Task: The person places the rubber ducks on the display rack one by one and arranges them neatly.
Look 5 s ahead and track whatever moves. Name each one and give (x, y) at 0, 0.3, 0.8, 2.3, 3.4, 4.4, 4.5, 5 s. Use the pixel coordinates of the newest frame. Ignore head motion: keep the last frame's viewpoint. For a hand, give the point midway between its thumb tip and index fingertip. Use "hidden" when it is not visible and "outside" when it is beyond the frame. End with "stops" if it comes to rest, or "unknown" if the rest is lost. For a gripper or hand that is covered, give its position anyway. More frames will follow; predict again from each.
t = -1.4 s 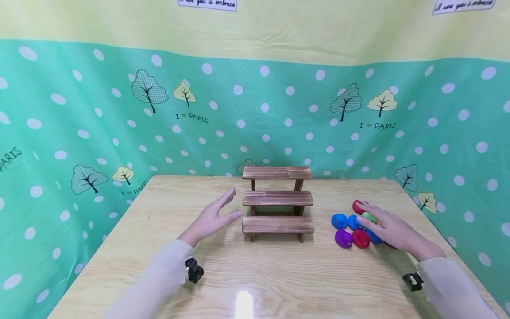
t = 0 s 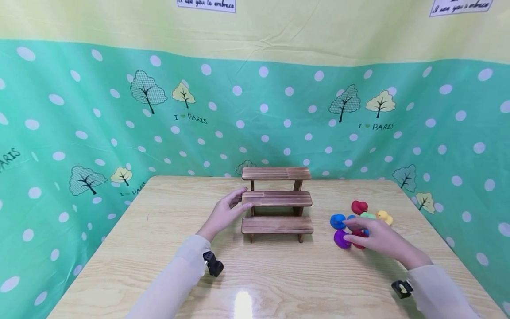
purple rubber duck: (342, 239) (342, 239) (343, 237) (342, 234) (338, 213) (316, 195) (314, 192) (295, 185)
right hand: (342, 232) (339, 237) (337, 240) (338, 236) (334, 215) (312, 197) (309, 195) (290, 187)

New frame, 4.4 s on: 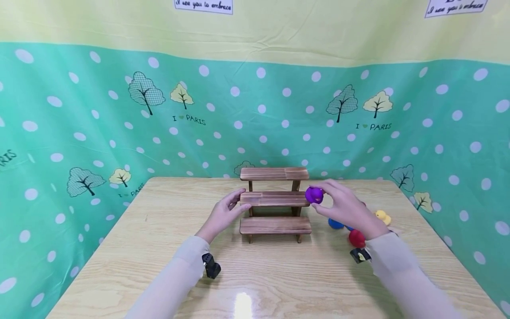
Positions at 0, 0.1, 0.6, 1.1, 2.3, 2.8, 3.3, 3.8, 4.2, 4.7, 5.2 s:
purple rubber duck: (314, 195) (311, 191) (293, 184) (275, 181) (256, 169) stops
right hand: (310, 197) (307, 195) (288, 187) (270, 182) (251, 169) (251, 169) (252, 168) (257, 170) (265, 173) (283, 180) (301, 190)

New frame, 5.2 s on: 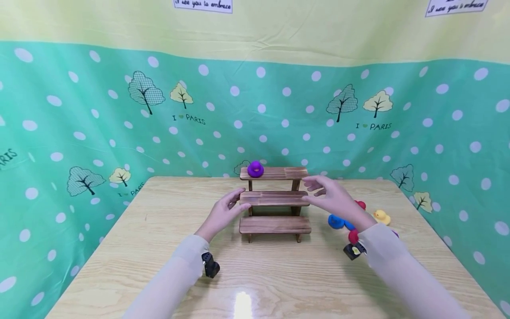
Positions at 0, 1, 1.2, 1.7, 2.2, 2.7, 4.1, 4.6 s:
right hand: (301, 189) (343, 222) (348, 228) (352, 237) (352, 240) (351, 242) (348, 242) (346, 236)

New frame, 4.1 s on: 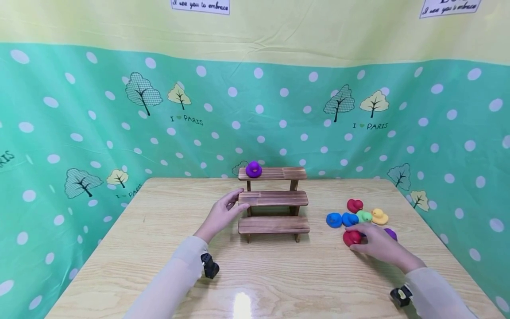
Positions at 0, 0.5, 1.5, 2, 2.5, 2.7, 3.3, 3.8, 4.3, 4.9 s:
red rubber duck: (352, 237) (351, 233) (335, 210) (319, 196) (304, 186) (297, 180) (284, 171) (277, 169) stops
right hand: (346, 241) (345, 235) (330, 212) (315, 198) (299, 187) (292, 181) (279, 172) (273, 169) stops

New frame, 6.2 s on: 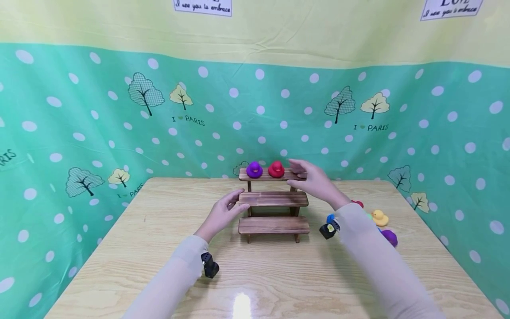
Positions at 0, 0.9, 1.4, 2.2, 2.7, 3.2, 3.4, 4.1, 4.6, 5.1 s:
right hand: (285, 171) (305, 182) (315, 190) (329, 211) (330, 216) (327, 222) (327, 224) (326, 225) (326, 225) (326, 220)

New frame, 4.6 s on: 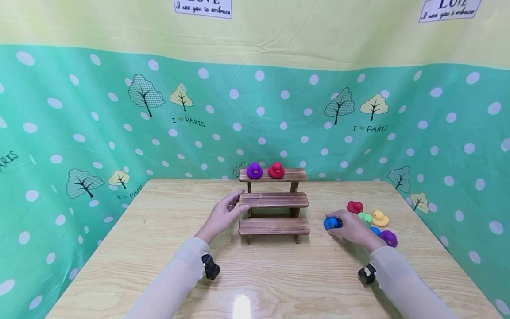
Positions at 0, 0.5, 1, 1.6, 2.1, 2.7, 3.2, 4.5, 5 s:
blue rubber duck: (331, 223) (332, 219) (330, 212) (327, 200) (322, 189) (311, 179) (299, 173) stops
right hand: (326, 226) (326, 221) (325, 213) (323, 200) (318, 190) (306, 180) (294, 173) stops

